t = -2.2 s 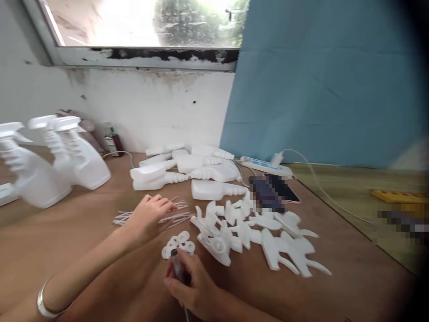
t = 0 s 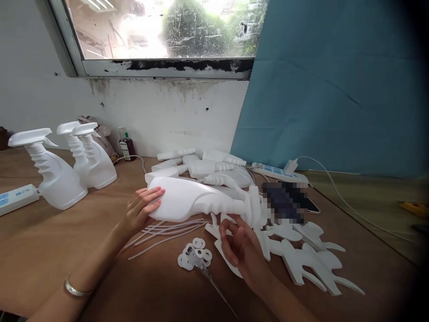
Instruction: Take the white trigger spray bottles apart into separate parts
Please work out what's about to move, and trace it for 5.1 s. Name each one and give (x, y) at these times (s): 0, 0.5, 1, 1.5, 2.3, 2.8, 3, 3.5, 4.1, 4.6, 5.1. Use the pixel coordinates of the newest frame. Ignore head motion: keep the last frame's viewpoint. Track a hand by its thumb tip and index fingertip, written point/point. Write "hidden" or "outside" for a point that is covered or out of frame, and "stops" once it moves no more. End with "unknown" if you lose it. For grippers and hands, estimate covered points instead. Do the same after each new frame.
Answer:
white plastic spray bottle: (184, 199) (181, 213) (176, 221) (173, 210) (179, 200) (178, 201) (165, 193) (128, 174) (121, 184) (131, 183) (136, 184)
white trigger spray head: (255, 207) (245, 210) (240, 211) (247, 212) (249, 213) (248, 215) (252, 218) (263, 219) (254, 218) (251, 219) (242, 223)
thin white dip tube: hidden hidden hidden hidden hidden hidden hidden (200, 173) (199, 185) (192, 189) (179, 200)
left hand: (158, 211)/(160, 206) (162, 225)/(156, 208) (158, 225)/(158, 203) unknown
right hand: (236, 225)/(221, 219) (243, 207)/(244, 219) (236, 210)/(239, 209) (235, 214)/(237, 211) (234, 211)/(235, 210) (232, 213)/(234, 211) (234, 214)/(239, 210) (248, 210)/(251, 208) (241, 212)/(243, 211) (235, 216)/(238, 211) (222, 223)/(223, 218)

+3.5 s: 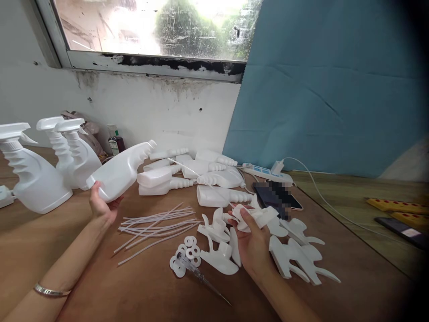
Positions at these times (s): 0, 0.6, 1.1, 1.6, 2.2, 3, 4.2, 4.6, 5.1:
white plastic spray bottle: (119, 174) (111, 185) (123, 183) (128, 185) stops
white trigger spray head: (256, 217) (248, 216) (245, 218) (236, 222) (213, 247) (206, 250) (204, 251) (207, 255) (217, 242)
thin white dip tube: (194, 173) (193, 185) (186, 189) (173, 201) (141, 211) (147, 216) (155, 213) (158, 215) (155, 212)
left hand: (101, 182)/(105, 179) (111, 188)/(105, 186) (124, 187)/(117, 188) (116, 182)/(103, 179) (192, 257)/(196, 240) (183, 252)/(189, 249) (180, 257)/(192, 252) (182, 266)/(196, 261) (180, 258)/(194, 251)
right hand: (241, 209)/(243, 206) (234, 211)/(236, 209) (229, 215)/(232, 210) (216, 222)/(217, 217) (195, 257)/(204, 245) (186, 268)/(193, 249) (188, 273)/(194, 258) (194, 278)/(199, 261) (203, 256)/(200, 245)

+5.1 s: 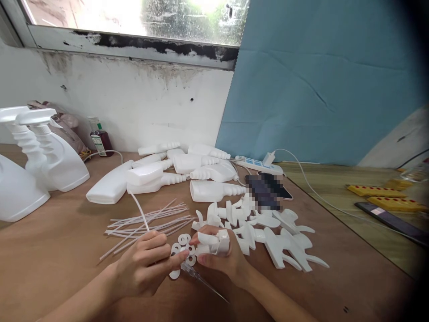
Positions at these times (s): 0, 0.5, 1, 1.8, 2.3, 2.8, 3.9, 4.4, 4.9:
clear-handled screwdriver: (197, 276) (197, 276) (197, 276) hidden hidden hidden (182, 283) (181, 288) (177, 297)
white trigger spray head: (212, 242) (200, 258) (223, 236) (185, 272) (170, 228) (170, 224) (168, 221) stops
thin white dip tube: (143, 215) (139, 231) hidden hidden hidden hidden hidden hidden hidden
pile of white ring washers: (182, 253) (182, 253) (182, 253) (171, 288) (177, 271) (176, 271) (177, 259) (175, 263) (168, 268)
left hand: (172, 263)/(188, 254) (177, 256)/(190, 247) (162, 224)/(168, 220) (183, 291)/(200, 245) (167, 226)/(172, 223) (167, 221)/(174, 209) (166, 217)/(172, 210) stops
right hand: (197, 259)/(194, 247) (184, 265)/(182, 260) (206, 229)/(205, 227) (184, 268)/(184, 237) (192, 271)/(186, 233) (184, 310)/(180, 300) (165, 291)/(171, 273) (181, 276)/(173, 257) (173, 288)/(164, 263)

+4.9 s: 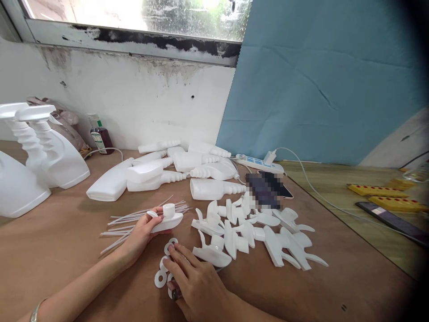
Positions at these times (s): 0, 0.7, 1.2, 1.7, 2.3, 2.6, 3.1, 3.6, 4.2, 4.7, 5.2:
clear-handled screwdriver: (177, 292) (185, 281) (193, 271) (204, 263) (208, 266) (208, 261) (217, 231) (218, 230) (213, 240) (211, 236) (208, 244)
white trigger spray head: (166, 219) (170, 221) (175, 235) (174, 233) (176, 236) (176, 235) (174, 235) (175, 239) (173, 240) (172, 240) (173, 231)
left hand: (165, 213)/(169, 206) (174, 224)/(177, 218) (178, 241)/(185, 230) (178, 237)/(185, 229) (178, 239)/(186, 232) (178, 239)/(188, 229) (176, 240)/(186, 228) (175, 242)/(188, 234) (164, 234)/(187, 231) (161, 233)/(186, 231) (159, 227)/(182, 223)
right hand: (173, 285)/(164, 260) (184, 294)/(178, 282) (201, 310)/(192, 290) (195, 258)/(199, 260) (202, 253)/(207, 272) (204, 247)/(211, 267) (211, 220)/(218, 237) (213, 217)/(219, 235) (205, 229)/(213, 247) (205, 224)/(213, 242) (199, 232)/(210, 248)

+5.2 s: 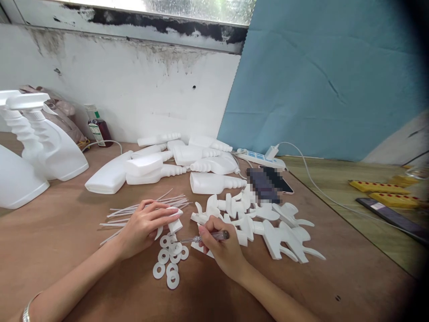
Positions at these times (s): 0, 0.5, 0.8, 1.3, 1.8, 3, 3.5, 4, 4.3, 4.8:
clear-handled screwdriver: (206, 237) (176, 283) (176, 291) (178, 285) (178, 286) (172, 288) (172, 295) (170, 290) (171, 289) (175, 264)
white trigger spray head: (172, 224) (178, 197) (196, 193) (205, 201) stops
white trigger spray head: (202, 247) (202, 247) (202, 247) (202, 247) (202, 247) (210, 249) (211, 253) (221, 238) stops
left hand: (158, 219)/(181, 216) (184, 200)/(179, 196) (201, 197)/(197, 193) (206, 198)/(206, 195) (211, 196)/(211, 196) (203, 251)/(207, 237) (198, 251)/(192, 251) (206, 232)/(205, 240) (207, 230)/(207, 239) (173, 208)/(176, 212)
right hand: (198, 225)/(208, 241) outside/(174, 309) (184, 305)/(181, 317) outside/(180, 311) outside/(178, 308) outside/(168, 315) outside/(170, 312) outside/(167, 305) outside/(169, 302) (167, 315)/(167, 279)

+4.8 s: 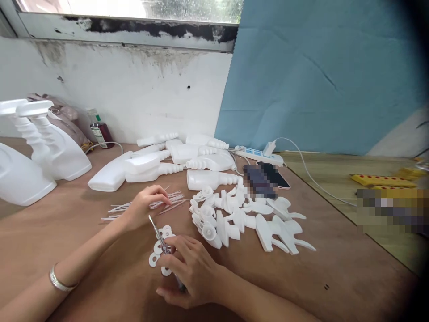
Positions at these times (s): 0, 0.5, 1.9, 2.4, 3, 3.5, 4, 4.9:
clear-handled screwdriver: (167, 251) (173, 235) (161, 256) (180, 227) (183, 229) (171, 246) stops
white plastic spray bottle: (21, 176) (21, 176) hidden hidden (123, 159) (131, 180) (129, 202) (131, 203)
left hand: (167, 202)/(171, 206) (122, 178)/(120, 173) unknown
right hand: (158, 295)/(159, 265) (171, 257)/(167, 246) (166, 281)/(159, 268) (174, 249)/(176, 239) (179, 244)/(178, 235) (194, 219)/(207, 200) (182, 230)/(188, 216) (194, 223)/(185, 229)

